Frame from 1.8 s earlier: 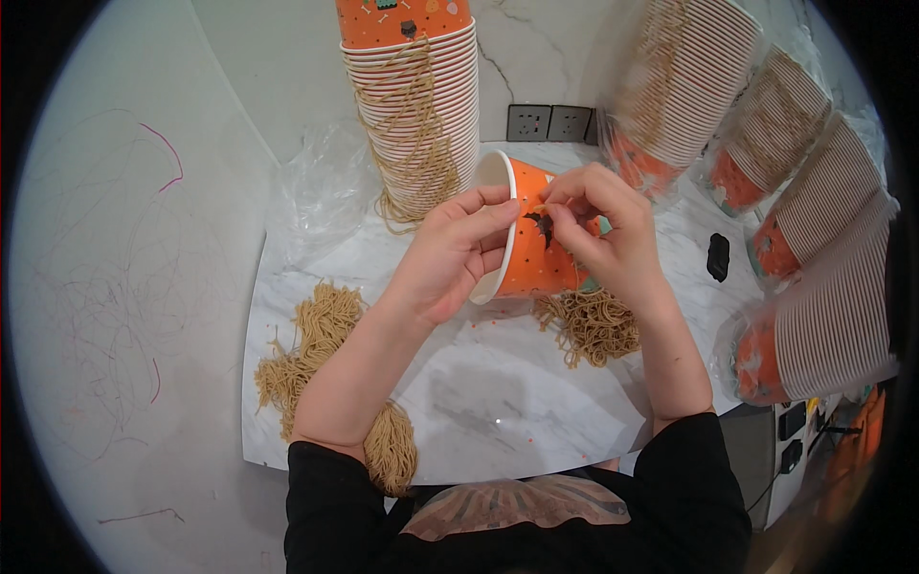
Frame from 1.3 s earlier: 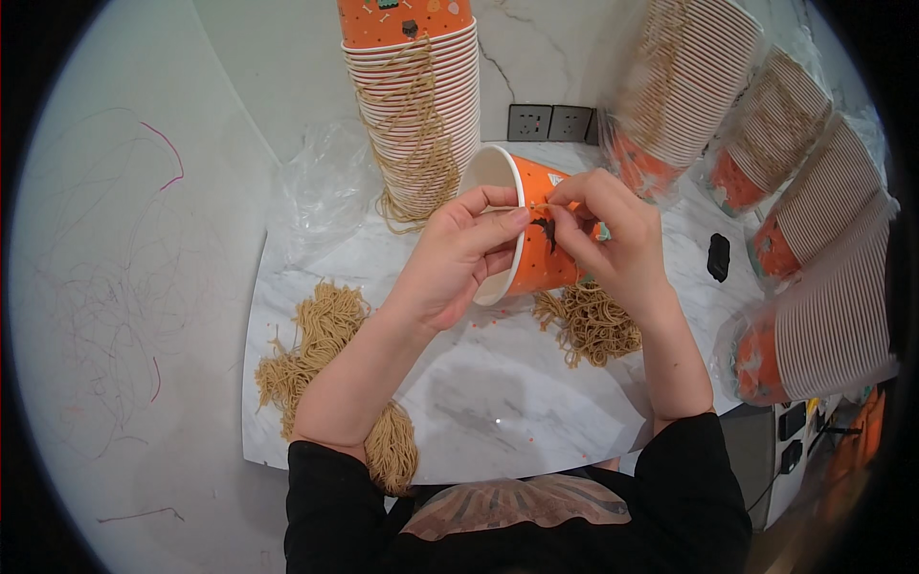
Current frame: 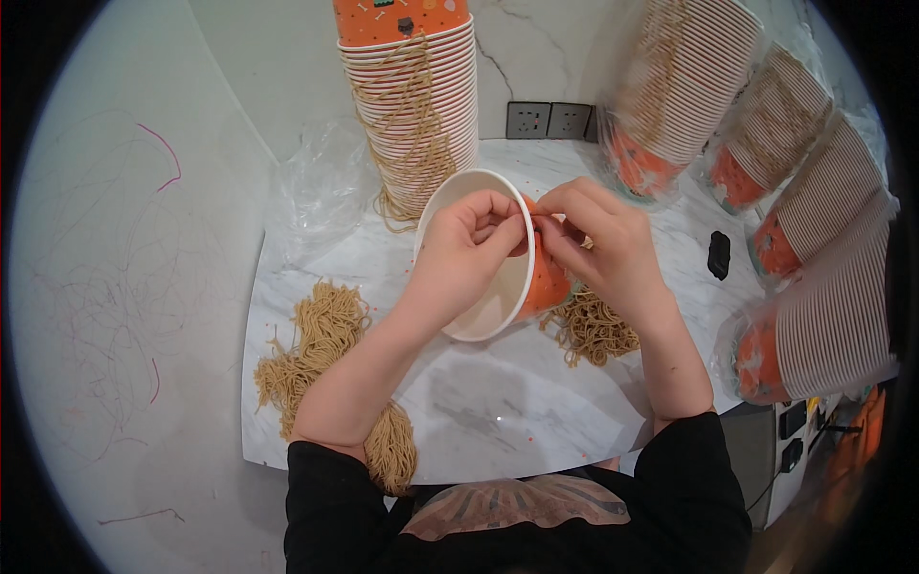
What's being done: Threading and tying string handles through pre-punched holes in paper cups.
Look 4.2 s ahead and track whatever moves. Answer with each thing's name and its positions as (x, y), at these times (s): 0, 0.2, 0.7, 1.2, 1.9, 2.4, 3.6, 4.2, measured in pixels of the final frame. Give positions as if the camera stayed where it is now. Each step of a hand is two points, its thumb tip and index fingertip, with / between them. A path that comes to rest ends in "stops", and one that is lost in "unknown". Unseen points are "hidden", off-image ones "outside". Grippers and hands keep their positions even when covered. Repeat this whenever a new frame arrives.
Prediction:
orange Halloween paper cup: (503, 264) (491, 275) (509, 316) (535, 372) (537, 411) (536, 396) (526, 363) (525, 362)
piece of tan string: (528, 220) (526, 221) (522, 229) (525, 274) (504, 317) (492, 302) (485, 281) (483, 258)
left hand: (522, 217)/(530, 221) (514, 231)/(505, 228) (497, 238)/(490, 227) (514, 266)/(501, 260) (515, 321)/(551, 285) (447, 286)/(469, 241) (471, 285)/(467, 280) (487, 265)/(481, 263)
right hand: (547, 227)/(550, 214) (543, 230)/(545, 218) (544, 229)/(538, 221) (535, 278)/(535, 273) (522, 335)/(516, 324) (518, 318)/(515, 309) (515, 256)/(509, 254) (516, 263)/(513, 241)

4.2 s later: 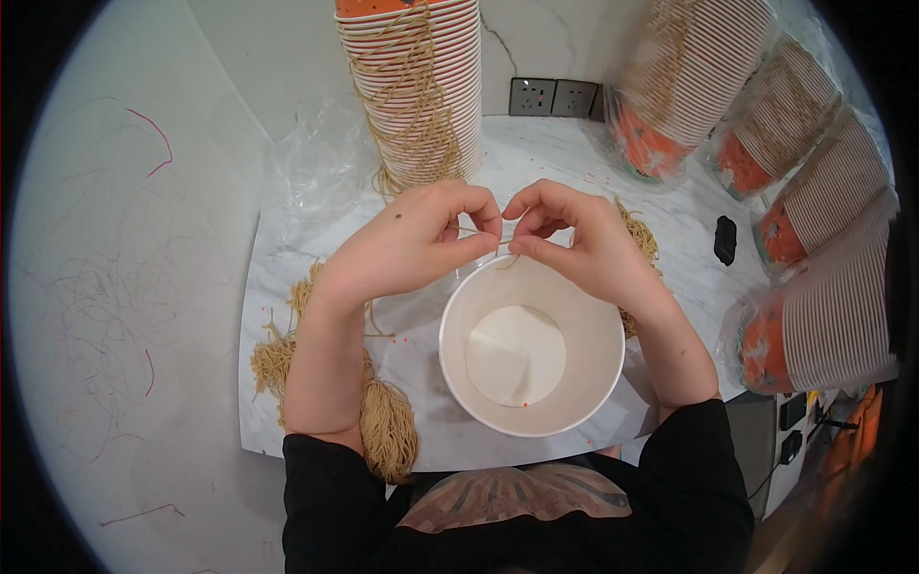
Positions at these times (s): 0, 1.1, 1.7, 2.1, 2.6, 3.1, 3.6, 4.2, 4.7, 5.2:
piece of tan string: (485, 237) (504, 253) (510, 246) (512, 246) (506, 249) (504, 241) (504, 240) (492, 232) (503, 242) (505, 249)
left hand: (490, 244)/(484, 241) (491, 256)/(501, 248) (505, 240)/(503, 243) (506, 233)/(503, 236) (507, 232)/(501, 238) (503, 226)/(500, 238) (501, 222)/(498, 236) (499, 218)/(494, 241) (501, 236)/(498, 246) (503, 234)/(508, 231)
right hand: (520, 242)/(517, 219) (520, 247)/(527, 218) (530, 241)/(537, 215) (510, 262)/(530, 238) (517, 250)/(525, 241) (506, 264)/(527, 237) (516, 245)/(527, 234) (521, 245)/(525, 234) (520, 249)/(521, 238) (521, 252)/(524, 242)

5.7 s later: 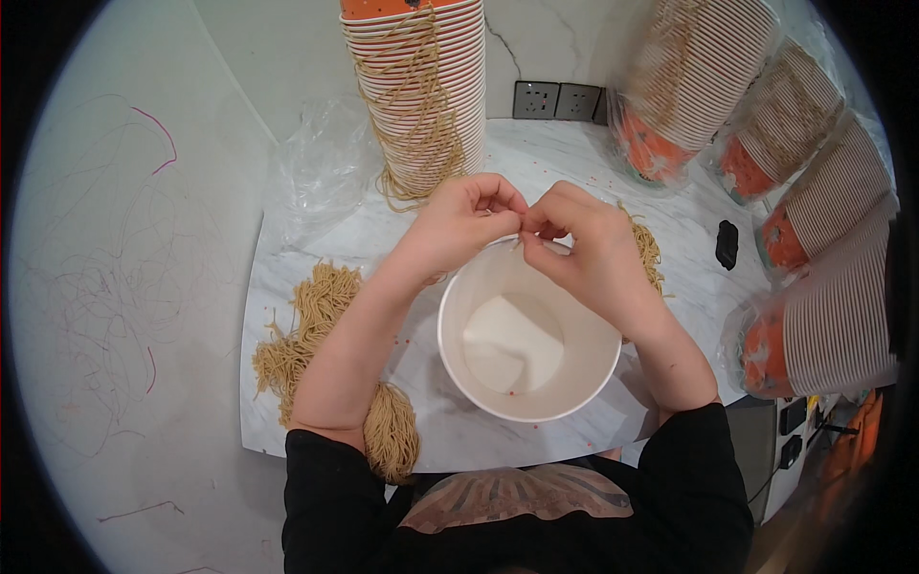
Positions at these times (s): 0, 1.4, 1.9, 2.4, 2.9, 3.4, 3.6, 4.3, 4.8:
piece of tan string: (518, 237) (519, 239) (527, 222) (529, 212) (531, 214) (532, 216) (533, 216) (523, 214) (524, 218)
left hand: (519, 226)/(524, 221) (517, 226)/(524, 219) (525, 208)/(525, 206) (522, 205)/(524, 197) (520, 206)/(518, 202) (522, 207)/(520, 203) (522, 211)/(521, 205) (513, 212)/(507, 205) (500, 223)/(509, 222)
right hand: (531, 240)/(537, 231) (530, 229)/(540, 220) (536, 212)/(543, 207) (539, 201)/(542, 207) (538, 200)/(539, 205) (539, 204)/(538, 210) (541, 205)/(537, 212) (536, 209)/(533, 216) (535, 210)/(533, 213)

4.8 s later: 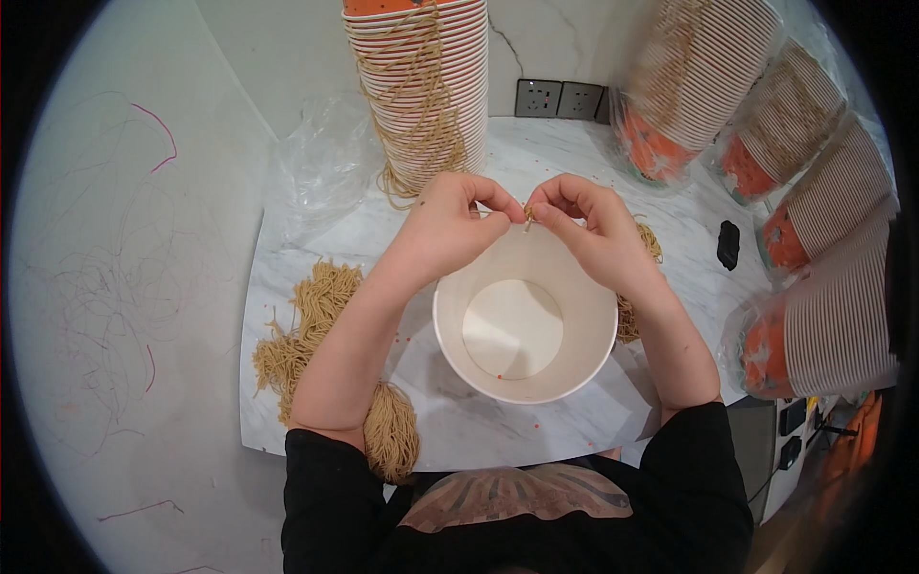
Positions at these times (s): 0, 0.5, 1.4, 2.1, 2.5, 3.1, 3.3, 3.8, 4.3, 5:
orange Halloween paper cup: (524, 314) (525, 313) (524, 317) (523, 318) (523, 320) (522, 330) (522, 333) (523, 335) (521, 339) (517, 348)
piece of tan string: (526, 217) (526, 221) (527, 223) (518, 222) (512, 220) (508, 222) (509, 229) (474, 235) (506, 238) (507, 234)
left hand: (502, 221)/(511, 220) (515, 233)/(511, 222) (525, 232)/(508, 222) (512, 217)/(507, 219) (500, 215)/(495, 218) (491, 211)/(490, 209) (499, 217)/(498, 216) (508, 237)/(504, 237) (505, 230)/(503, 230) (511, 199)/(508, 189)
right hand: (537, 208)/(535, 212) (542, 211)/(543, 211) (541, 218)/(543, 218) (527, 232)/(538, 222) (535, 234)/(543, 226) (536, 248)/(541, 238) (535, 250)/(542, 240) (533, 253)/(538, 243) (532, 254)/(537, 249) (508, 215)/(505, 224)

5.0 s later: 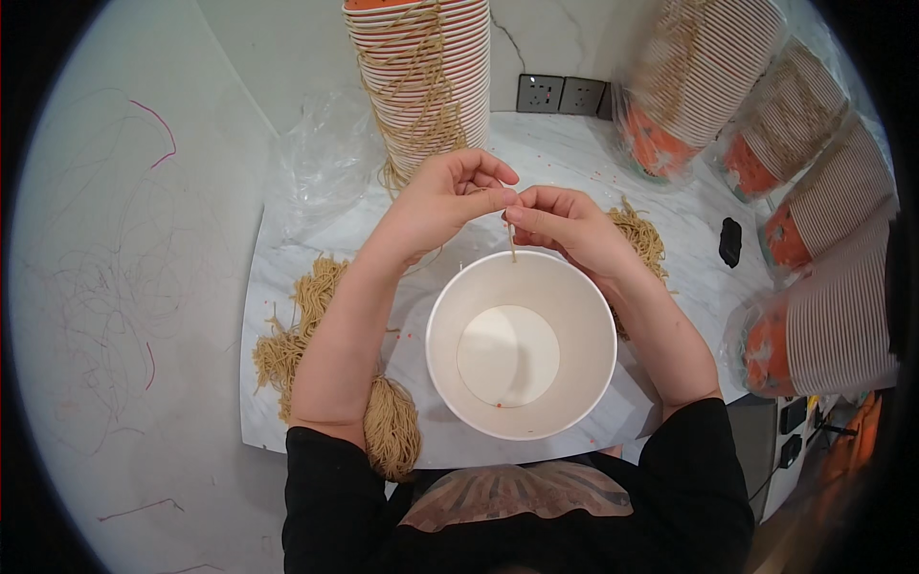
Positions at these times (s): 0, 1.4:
piece of tan string: (510, 230) (481, 226)
left hand: (514, 195)/(511, 184) (483, 196)/(473, 188)
right hand: (511, 211)/(508, 219) (513, 228)/(509, 242)

